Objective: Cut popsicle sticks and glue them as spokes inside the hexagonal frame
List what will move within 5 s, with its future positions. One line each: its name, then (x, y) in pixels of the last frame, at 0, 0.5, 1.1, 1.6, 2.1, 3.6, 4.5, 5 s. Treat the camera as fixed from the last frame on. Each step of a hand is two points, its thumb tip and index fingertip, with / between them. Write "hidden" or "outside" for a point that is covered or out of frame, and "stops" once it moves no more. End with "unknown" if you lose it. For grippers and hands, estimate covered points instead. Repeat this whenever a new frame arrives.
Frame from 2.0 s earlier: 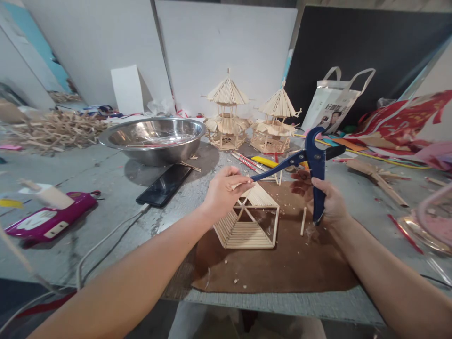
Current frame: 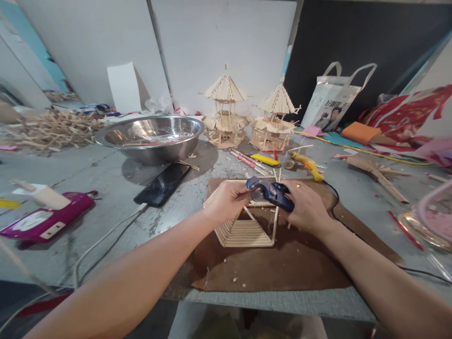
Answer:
blue-handled cutter: (273, 192) (273, 192) (272, 192) (272, 192) (278, 183) (284, 189) stops
short wooden stick piece: (249, 192) (249, 193) (248, 193) (247, 190) (250, 188) (250, 214) stops
left hand: (253, 196)/(263, 200) (253, 195)/(260, 201) (255, 194)/(251, 205) (247, 196)/(249, 203) (255, 191)/(255, 194) (249, 219)/(246, 221) stops
right hand: (280, 206)/(276, 186) (281, 205)/(279, 186) (281, 206)/(278, 187) (282, 207)/(278, 188) (286, 200)/(284, 184) (283, 202)/(294, 188) stops

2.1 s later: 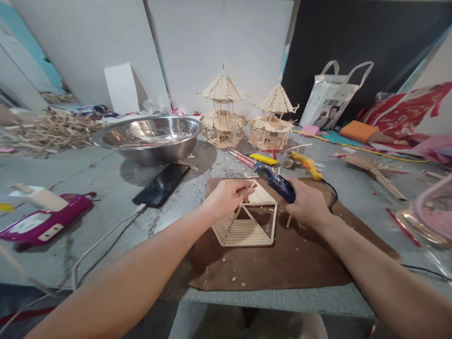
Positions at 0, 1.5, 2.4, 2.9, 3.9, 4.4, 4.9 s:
blue-handled cutter: (277, 183) (283, 188) (281, 190) (281, 190) (280, 190) (288, 196) (288, 196)
short wooden stick piece: (249, 187) (249, 214) (248, 214) (248, 213) (247, 213) (248, 213) (244, 200)
left hand: (254, 191)/(254, 194) (248, 218)/(245, 221) (248, 218)/(245, 218) (248, 218)/(244, 219) (249, 218)/(244, 220) (248, 217)/(246, 218) (248, 202)/(243, 208)
right hand: (284, 199)/(283, 184) (282, 201)/(293, 187) (280, 200)/(292, 188) (280, 201)/(292, 189) (279, 200)/(292, 188) (302, 168)/(306, 169) unknown

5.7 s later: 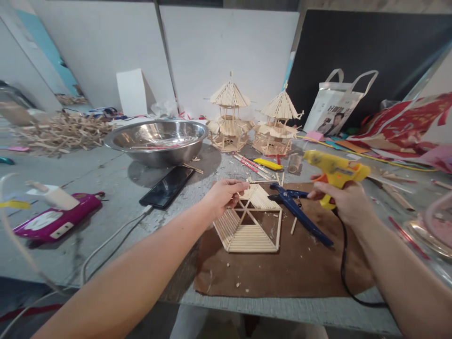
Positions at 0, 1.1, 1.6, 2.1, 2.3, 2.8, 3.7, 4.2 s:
yellow hot glue gun: (335, 171) (293, 209) (293, 210) (296, 207) (301, 201) (304, 197) stops
left hand: (250, 186)/(245, 190) (252, 184)/(247, 191) (252, 185)/(247, 191) (253, 186)/(248, 192) (254, 187)/(250, 193) (255, 193)/(255, 197) (255, 194)/(257, 197) (252, 197)/(252, 201)
right hand: (315, 182)/(314, 184) (284, 218)/(285, 210) (284, 219)/(285, 211) (286, 216)/(287, 210) (289, 210)/(289, 204) (289, 207)/(288, 199) (289, 208)/(288, 199) (292, 205)/(291, 197)

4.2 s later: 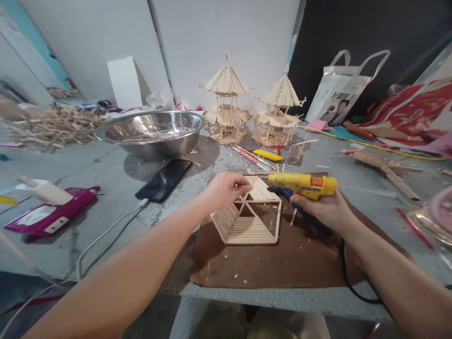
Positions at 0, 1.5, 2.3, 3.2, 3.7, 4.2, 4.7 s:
yellow hot glue gun: hidden (309, 185) (309, 184) (308, 184) (306, 185) (305, 184) (325, 169)
short wooden stick piece: (244, 185) (251, 213) (249, 213) stops
left hand: (250, 189)/(250, 193) (251, 214)/(249, 215) stops
right hand: (291, 197)/(290, 189) (291, 197)/(290, 188) (291, 196)/(290, 188) (290, 197)/(290, 188) (291, 197)/(290, 189) (290, 196)/(289, 188) (307, 178)/(311, 182)

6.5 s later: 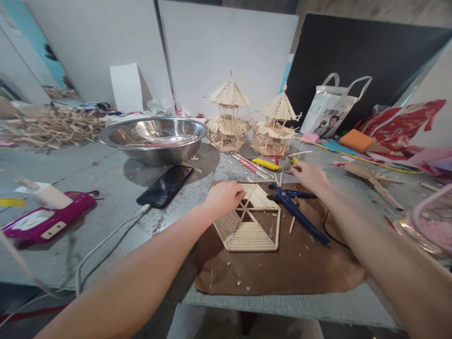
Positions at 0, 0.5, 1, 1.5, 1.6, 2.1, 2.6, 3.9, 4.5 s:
thin wooden stick: (275, 178) (275, 178) (275, 179) (265, 176) (262, 186) (268, 187) (267, 190) (269, 197) (266, 200)
left hand: (245, 193)/(240, 199) (244, 192)/(240, 197) (244, 192)/(240, 197) (248, 187)/(248, 177) (254, 191)/(254, 177) (253, 193)/(252, 194) (252, 194)/(246, 200) (256, 198)/(252, 207) (266, 203)/(265, 200)
right hand: (293, 169)/(291, 171) (275, 179)/(278, 174) (275, 180)/(276, 178) (270, 181)/(271, 186) (269, 193)/(270, 197) (283, 192)/(280, 184) (288, 191)/(284, 188) (286, 191)/(282, 193) (268, 197)/(270, 205)

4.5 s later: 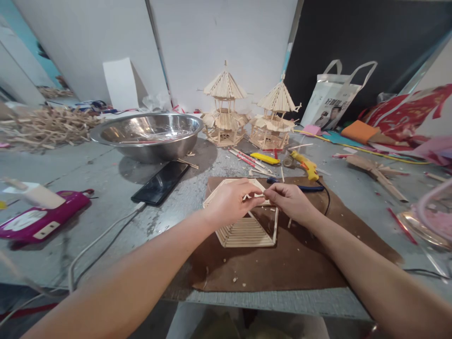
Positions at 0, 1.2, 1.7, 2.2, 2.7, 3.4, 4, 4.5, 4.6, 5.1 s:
thin wooden stick: (259, 196) (258, 197) (255, 209) (254, 213) (250, 215) (256, 200) (256, 204) (255, 206) (253, 213) (249, 215)
left hand: (261, 199)/(261, 195) (255, 191)/(257, 195) (252, 213)/(250, 213) (251, 214)/(250, 216) (249, 204)/(240, 210) (264, 203)/(259, 207) (259, 210)/(249, 212) (251, 208)/(238, 212) (250, 204)/(239, 211) (247, 212)/(237, 219)
right hand: (264, 193)/(267, 201) (261, 197)/(269, 209) (262, 206)/(268, 211) (260, 211)/(264, 217) (261, 213)/(263, 218) (262, 196)/(260, 197) (260, 208)/(262, 216) (265, 207)/(265, 210) (264, 211)/(264, 216) (261, 212)/(259, 216)

